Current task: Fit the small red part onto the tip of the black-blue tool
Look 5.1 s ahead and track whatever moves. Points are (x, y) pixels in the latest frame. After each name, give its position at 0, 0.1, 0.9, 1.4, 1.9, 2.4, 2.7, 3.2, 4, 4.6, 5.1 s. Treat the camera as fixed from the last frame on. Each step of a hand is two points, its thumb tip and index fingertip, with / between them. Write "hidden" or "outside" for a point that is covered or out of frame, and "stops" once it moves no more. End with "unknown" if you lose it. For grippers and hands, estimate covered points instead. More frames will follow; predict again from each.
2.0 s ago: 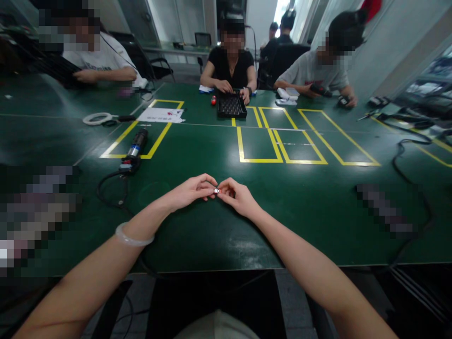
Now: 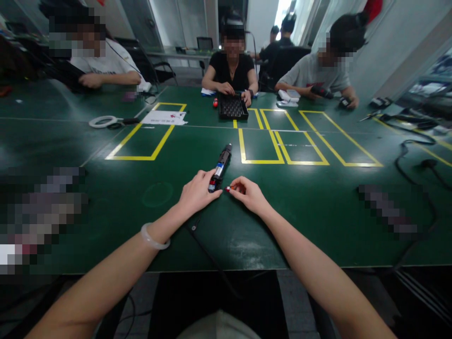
black-blue corded electric screwdriver: (220, 169) (225, 170) (232, 173) (207, 165) (143, 153) (138, 153) (138, 152) (141, 155) stops
small red part: (229, 189) (229, 188) (228, 190) (204, 183) (141, 166) (139, 168) (168, 174) (227, 186) (230, 198) stops
left hand: (220, 190)/(216, 170) (224, 193)/(222, 172) (232, 194)/(228, 176) (207, 185)/(206, 167) (150, 167)/(138, 156) (145, 169)/(135, 166) (139, 164)/(131, 164) (229, 187)/(234, 179) (229, 202)/(237, 180) (229, 197)/(235, 183) (223, 189)/(227, 177)
right hand: (229, 191)/(231, 188) (230, 191)/(232, 188) (232, 188)/(231, 191) (238, 184)/(237, 187) (238, 182)/(237, 186) (241, 184)/(241, 188) (242, 185)/(241, 189) (237, 196)/(234, 187) (232, 202)/(233, 198) stops

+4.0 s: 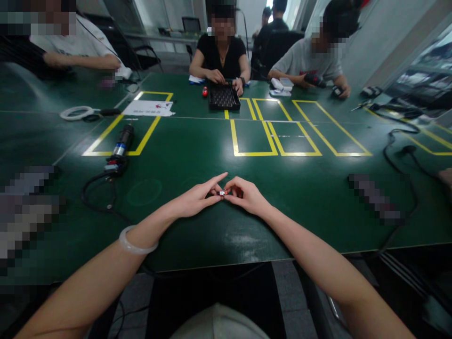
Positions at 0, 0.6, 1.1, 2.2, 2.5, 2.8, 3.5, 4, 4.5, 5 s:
black-blue corded electric screwdriver: (121, 149) (121, 149) (121, 149) (150, 151) (202, 161) (229, 170) (231, 169) (207, 160) (133, 149) (119, 147)
small red part: (222, 193) (223, 195) (223, 194) (230, 182) (231, 182) (230, 186) (227, 188) (202, 178) (129, 166) (120, 163)
left hand: (222, 197)/(229, 174) (222, 192)/(228, 177) (215, 184)/(219, 172) (162, 169)/(147, 157) (206, 182)/(197, 162) (227, 192)/(225, 169) (227, 190)/(228, 170) (206, 180)/(201, 160) (138, 165)/(124, 152) (130, 166)/(117, 162)
right hand: (225, 197)/(225, 193) (224, 199)/(224, 194) (226, 198)/(224, 196) (233, 184)/(233, 182) (233, 185)/(234, 183) (230, 190)/(232, 187) (227, 191)/(227, 189) (235, 185)/(233, 186) stops

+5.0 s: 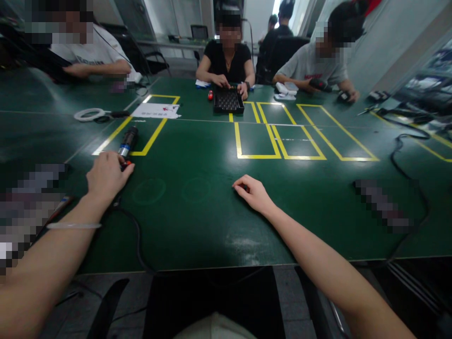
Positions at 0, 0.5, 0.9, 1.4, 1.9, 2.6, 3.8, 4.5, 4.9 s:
black-blue corded electric screwdriver: (126, 147) (126, 148) (124, 148) (126, 151) (126, 151) (126, 149) (228, 170) (228, 168) (221, 167)
small red part: (127, 163) (127, 163) (162, 169) (215, 179) (225, 194) (227, 191) (230, 191) (226, 188) (217, 186)
left hand: (137, 165)/(124, 162) (133, 162)/(121, 161) (128, 159)/(118, 153) (217, 176)/(224, 168) (226, 196)/(232, 172) (138, 167)/(122, 153) (227, 198)/(228, 172) (228, 192)/(224, 172) (220, 188)/(216, 167)
right hand: (236, 187)/(234, 189) (236, 187)/(234, 189) (236, 187)/(234, 189) (232, 192)/(228, 189) (227, 198)/(223, 194) (229, 195)/(227, 190) (230, 193)/(231, 192) (230, 191)/(225, 189) (235, 187)/(231, 187)

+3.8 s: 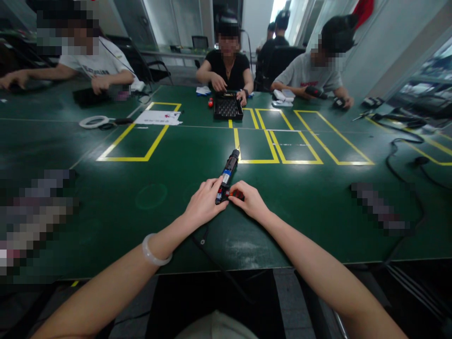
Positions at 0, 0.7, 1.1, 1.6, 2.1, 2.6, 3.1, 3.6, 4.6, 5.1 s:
black-blue corded electric screwdriver: (227, 175) (228, 174) (221, 172) (175, 160) (150, 157) stops
small red part: (230, 195) (225, 193) (217, 191) (173, 175) (149, 171) (151, 171) (185, 181) (223, 193) (230, 193) (230, 192)
left hand: (227, 202)/(228, 176) (228, 196)/(224, 177) (220, 193)/(216, 172) (178, 175)/(168, 162) (154, 172)/(141, 159) (155, 172)/(149, 169) (160, 165)/(156, 164) (224, 197)/(228, 178) (213, 188)/(215, 180) (154, 171)/(145, 161)

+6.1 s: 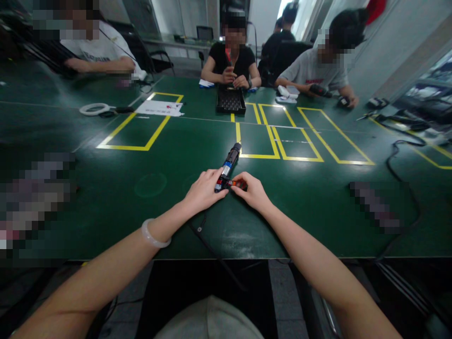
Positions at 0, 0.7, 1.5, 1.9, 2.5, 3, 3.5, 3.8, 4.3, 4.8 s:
black-blue corded electric screwdriver: (228, 168) (231, 169) (231, 167) (196, 152) (147, 142) (145, 141) (145, 142) (145, 142) (146, 139) (171, 147)
small red part: (232, 183) (230, 187) (227, 185) (191, 168) (144, 156) (178, 166) (220, 179) (227, 190) stops
left hand: (227, 190)/(225, 169) (229, 192)/(229, 170) (229, 188)/(226, 169) (196, 170)/(189, 154) (151, 158)/(139, 144) (146, 155)/(138, 153) (222, 178)/(227, 167) (228, 190)/(235, 175) (165, 160)/(155, 145) unknown
right hand: (232, 188)/(234, 184) (231, 190)/(231, 188) (234, 188)/(228, 182) (236, 187)/(230, 184) (236, 187)/(231, 186) (236, 186)/(231, 185) (230, 193)/(225, 184) (226, 195)/(225, 191) (228, 193)/(227, 189) (228, 191)/(228, 187)

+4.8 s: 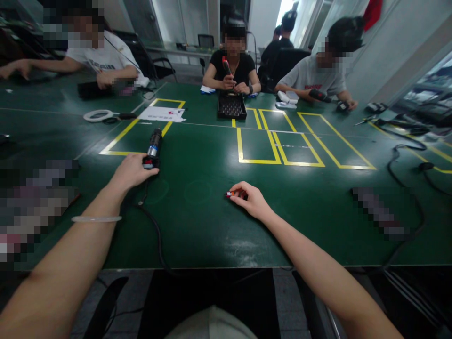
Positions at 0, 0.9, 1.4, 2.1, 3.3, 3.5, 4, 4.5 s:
black-blue corded electric screwdriver: (175, 154) (233, 174) (234, 174) (234, 172) (142, 148) (131, 149) stops
small red part: (230, 194) (234, 190) (233, 190) (230, 189) (136, 164) (127, 162) (127, 162) (159, 174)

